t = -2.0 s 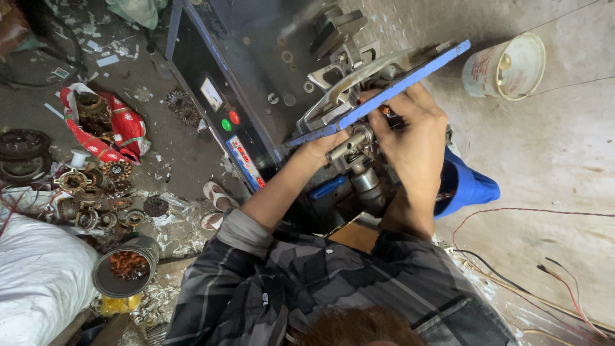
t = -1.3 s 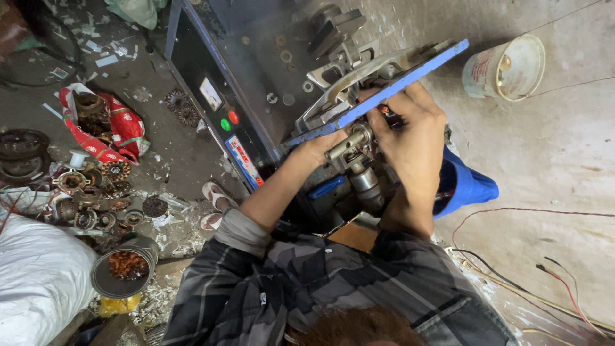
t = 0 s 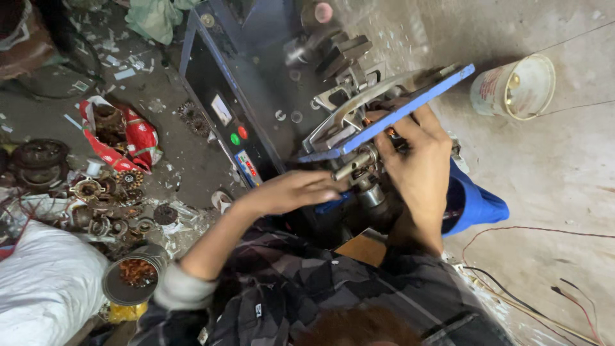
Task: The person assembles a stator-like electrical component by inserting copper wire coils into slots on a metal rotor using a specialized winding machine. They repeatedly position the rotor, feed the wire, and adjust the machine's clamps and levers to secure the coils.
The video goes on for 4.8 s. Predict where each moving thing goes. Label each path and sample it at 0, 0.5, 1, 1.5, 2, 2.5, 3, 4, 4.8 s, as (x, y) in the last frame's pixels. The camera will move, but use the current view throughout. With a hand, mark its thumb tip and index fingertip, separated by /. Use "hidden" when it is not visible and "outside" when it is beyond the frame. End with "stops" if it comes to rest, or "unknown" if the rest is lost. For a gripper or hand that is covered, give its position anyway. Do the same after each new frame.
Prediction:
round slotted metal stator with copper coils: (387, 142) (387, 144) (384, 145) (385, 144) (382, 139) (376, 145) (368, 139) (379, 151) (372, 158)
perforated L-shaped metal winding arm: hidden hidden (380, 25) (291, 96) (282, 60) (282, 74) (282, 74) (282, 74) hidden
left hand: (327, 193)/(342, 181) (222, 110)/(235, 108) (290, 57)/(310, 53) (374, 13)/(376, 1) (303, 81)/(275, 5) (343, 186)/(331, 155) (359, 165)/(344, 122) (371, 181)/(358, 136) (343, 166)/(342, 131)
right hand: (375, 133)/(376, 112) (372, 137)/(373, 115) (373, 135)/(372, 116) (371, 133)/(375, 116) (370, 130)/(374, 110) (369, 128)/(377, 111) (360, 132)/(366, 118) (381, 154)/(412, 131) (377, 149)/(383, 138)

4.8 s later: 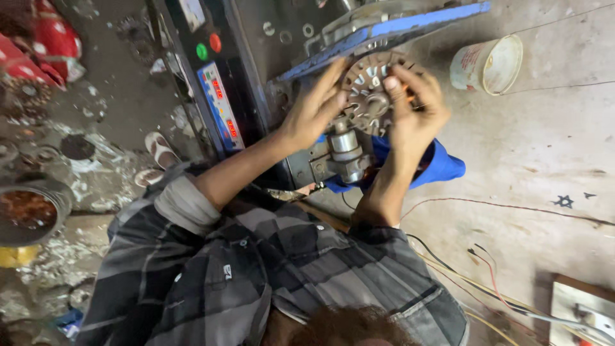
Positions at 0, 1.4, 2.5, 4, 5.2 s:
round slotted metal stator with copper coils: (378, 90) (378, 93) (382, 95) (392, 80) (386, 88)
left hand: (345, 92)/(350, 55) (363, 69)/(374, 67) (353, 73)/(361, 67) (244, 61)/(254, 75) (361, 88)/(372, 80)
right hand: (386, 81)/(397, 68) (375, 72)/(384, 62) (376, 64)/(389, 50) (388, 60)/(397, 35) (385, 56)/(392, 26)

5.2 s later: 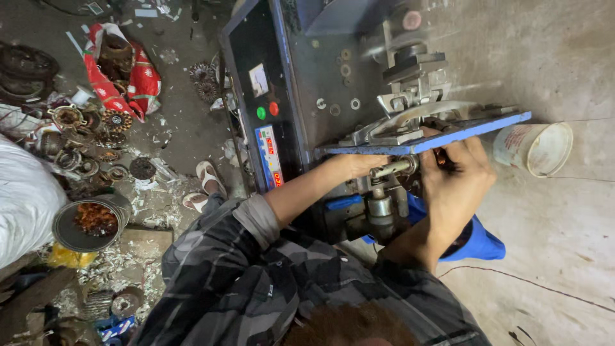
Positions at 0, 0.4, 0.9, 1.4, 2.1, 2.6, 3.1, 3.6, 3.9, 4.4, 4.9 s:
left hand: (400, 151)/(411, 144) (387, 164)/(399, 144) (394, 158)/(404, 140) (392, 153)/(404, 139) (390, 151)/(406, 139) (393, 151)/(405, 136) (394, 152)/(401, 140) (394, 158)/(403, 147) (387, 152)/(400, 136) (384, 150)/(403, 133) (394, 156)/(402, 147)

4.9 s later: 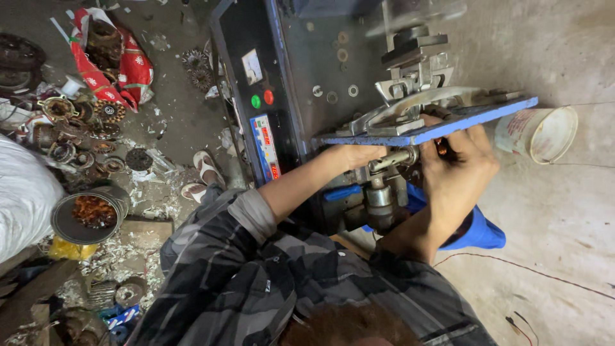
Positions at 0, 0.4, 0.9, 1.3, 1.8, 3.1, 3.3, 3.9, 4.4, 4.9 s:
left hand: (394, 142)/(402, 132) (395, 142)/(408, 131) (403, 134)/(415, 128) (404, 142)/(415, 140) (388, 142)/(407, 122) (395, 136)/(407, 125) (395, 135)/(407, 125) (393, 139)/(409, 120) stops
right hand: (424, 137)/(431, 117) (424, 141)/(433, 121) (423, 144)/(431, 131) (424, 140)/(432, 124) (430, 136)/(440, 114) (426, 136)/(439, 114) (428, 136)/(439, 114) (427, 137)/(438, 115) (426, 137)/(436, 115) (429, 137)/(440, 119)

